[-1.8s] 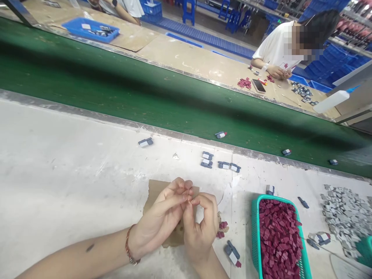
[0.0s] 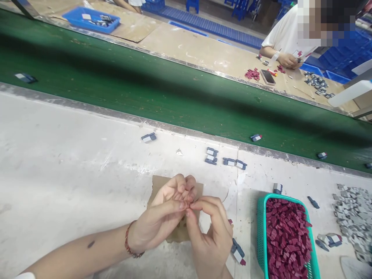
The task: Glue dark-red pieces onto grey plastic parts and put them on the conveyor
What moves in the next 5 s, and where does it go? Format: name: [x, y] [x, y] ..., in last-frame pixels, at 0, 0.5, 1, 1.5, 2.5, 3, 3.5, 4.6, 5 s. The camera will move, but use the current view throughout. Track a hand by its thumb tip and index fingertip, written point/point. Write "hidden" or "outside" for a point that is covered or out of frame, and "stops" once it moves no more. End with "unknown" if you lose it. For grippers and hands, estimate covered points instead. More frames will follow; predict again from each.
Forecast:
left hand: [193, 201]/[179, 195] [194, 201]/[179, 198] [190, 204]/[175, 198] [190, 203]/[175, 199] [191, 200]/[183, 192] [195, 198]/[187, 190] [194, 197]/[185, 187] unknown
right hand: [192, 206]/[188, 210] [193, 206]/[187, 209] [189, 211]/[180, 216] [192, 210]/[194, 216] [196, 209]/[199, 207] [197, 202]/[199, 203] [198, 202]/[191, 207] [285, 230]/[278, 223] [283, 228]/[276, 223]

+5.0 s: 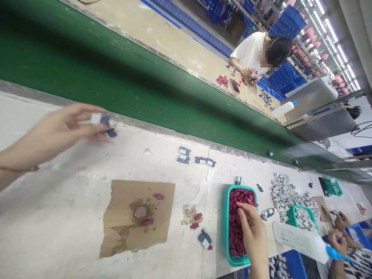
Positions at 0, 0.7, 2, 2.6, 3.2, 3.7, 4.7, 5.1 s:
grey plastic part: hidden [97, 178] [88, 177] [105, 193] [108, 199] [111, 203] [137, 126] [148, 115]
dark-red piece: hidden [132, 198] [133, 194] [140, 192] [123, 198] [125, 202] [148, 126] [157, 116]
right hand: [240, 208]/[236, 205] [150, 193]/[144, 201] [153, 197]/[147, 198] [158, 186]/[158, 194] [147, 192]/[146, 203] [146, 199]/[144, 216] [232, 204]/[228, 202] [233, 205]/[236, 199]

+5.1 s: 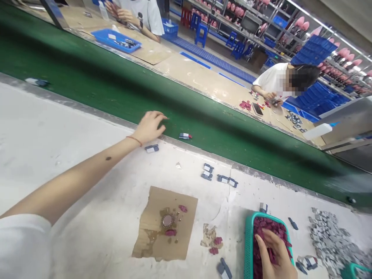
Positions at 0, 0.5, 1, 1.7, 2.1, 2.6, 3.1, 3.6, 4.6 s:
grey plastic part: [120, 119] [157, 135] [154, 182] [154, 195] [161, 202] [162, 208] [163, 213] [162, 214] [229, 152]
dark-red piece: hidden [209, 221] [158, 216] [170, 207] [174, 204] [161, 201] [161, 206] [175, 211] [195, 141]
left hand: [166, 127]/[168, 122] [156, 130]/[161, 132] [164, 187]/[164, 187] [164, 204]/[161, 196] [166, 208]/[172, 206] [165, 210]/[174, 209] [167, 215]/[168, 218] [164, 218]/[168, 212] [167, 130]/[168, 121]
right hand: [257, 238]/[260, 232] [211, 221]/[211, 222] [168, 218]/[168, 234] [181, 210]/[179, 225] [185, 205]/[187, 214] [174, 206]/[174, 214] [172, 210]/[170, 224] [208, 218]/[200, 226] [257, 238]/[257, 237]

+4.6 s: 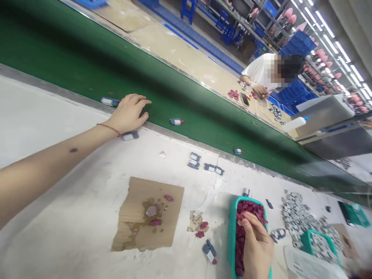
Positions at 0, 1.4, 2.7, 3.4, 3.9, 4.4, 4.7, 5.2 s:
grey plastic part: [110, 102] [124, 175] [139, 196] [155, 210] [162, 133] [178, 125] stops
grey plastic part: hidden [79, 87] [79, 87] [79, 87] [79, 87] [89, 89] [94, 91] [131, 170]
dark-red piece: [241, 219] [154, 192] [144, 193] [163, 208] [170, 133] [179, 121] stops
dark-red piece: hidden hidden hidden hidden hidden [240, 221] [216, 214] [161, 202]
left hand: [150, 113]/[151, 103] [149, 187]/[155, 174] [147, 207]/[149, 212] [152, 217]/[151, 224] [164, 137]/[165, 132] [122, 101]/[118, 91] [98, 93]/[97, 86] [144, 168]/[149, 167]
right hand: [241, 218]/[240, 217] [167, 197]/[163, 204] [160, 198]/[155, 205] [167, 212]/[160, 223] [238, 219]/[232, 218] [240, 218]/[239, 215] [219, 206]/[217, 212] [160, 200]/[162, 214]

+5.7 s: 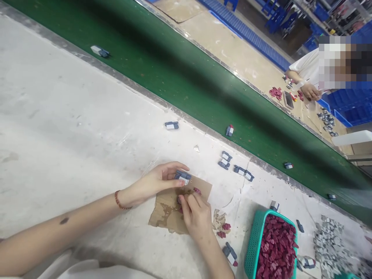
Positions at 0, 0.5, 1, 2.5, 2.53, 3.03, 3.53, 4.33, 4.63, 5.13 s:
grey plastic part: [183, 177] [182, 181] [185, 189] [198, 208] [200, 202] [218, 122] stops
grey plastic part: [100, 52] [100, 52] [100, 52] [100, 52] [100, 52] [100, 52] [181, 101] [170, 172] [168, 176] [171, 182]
dark-red piece: [180, 201] [204, 194] [204, 194] [206, 212] [208, 205] [223, 123] [225, 121] stops
dark-red piece: hidden hidden hidden hidden hidden hidden [295, 260] [179, 202] stops
left hand: [188, 183]/[187, 173] [187, 183]/[189, 182] [184, 190]/[193, 187] [192, 206]/[188, 213] [193, 202]/[191, 208] [204, 118]/[203, 112] [178, 105]/[180, 101] [178, 172]/[178, 171] [180, 183]/[183, 173] [177, 179]/[179, 185]
right hand: [184, 197]/[180, 211] [209, 188]/[206, 199] [209, 187]/[206, 199] [219, 213]/[207, 219] [228, 214]/[215, 219] [267, 255]/[261, 245] [274, 249]/[278, 249] [182, 197]/[181, 209] [181, 198]/[179, 212] [184, 195]/[184, 208]

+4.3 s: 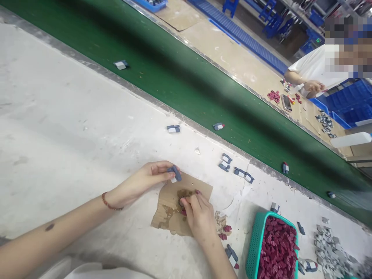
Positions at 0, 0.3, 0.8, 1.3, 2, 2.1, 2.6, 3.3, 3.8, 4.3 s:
grey plastic part: [174, 174] [173, 177] [175, 183] [182, 195] [184, 197] [184, 199] [209, 213] [231, 129] stops
grey plastic part: [121, 65] [121, 65] [121, 65] [121, 65] [121, 65] [121, 65] [121, 65] [179, 98] [204, 113] [200, 161]
dark-red piece: [182, 202] [178, 201] [180, 202] [192, 196] [191, 196] [192, 199] [214, 215] [235, 130] stops
dark-red piece: hidden hidden hidden hidden hidden hidden hidden hidden [270, 234] [197, 205]
left hand: [180, 174]/[179, 173] [182, 185]/[184, 175] [178, 181]/[180, 187] [183, 200]/[186, 199] [182, 202]/[184, 204] [182, 202]/[184, 206] [186, 208]/[191, 210] [199, 114]/[195, 108] [198, 114]/[200, 109] [192, 153]/[190, 151]
right hand: [184, 198]/[183, 210] [182, 200]/[181, 213] [185, 196]/[185, 209] [200, 193]/[200, 204] [192, 194]/[189, 203] [194, 196]/[188, 206] [206, 211]/[196, 221] [270, 243]/[268, 239] [269, 238]/[268, 232] [198, 206]/[196, 204]

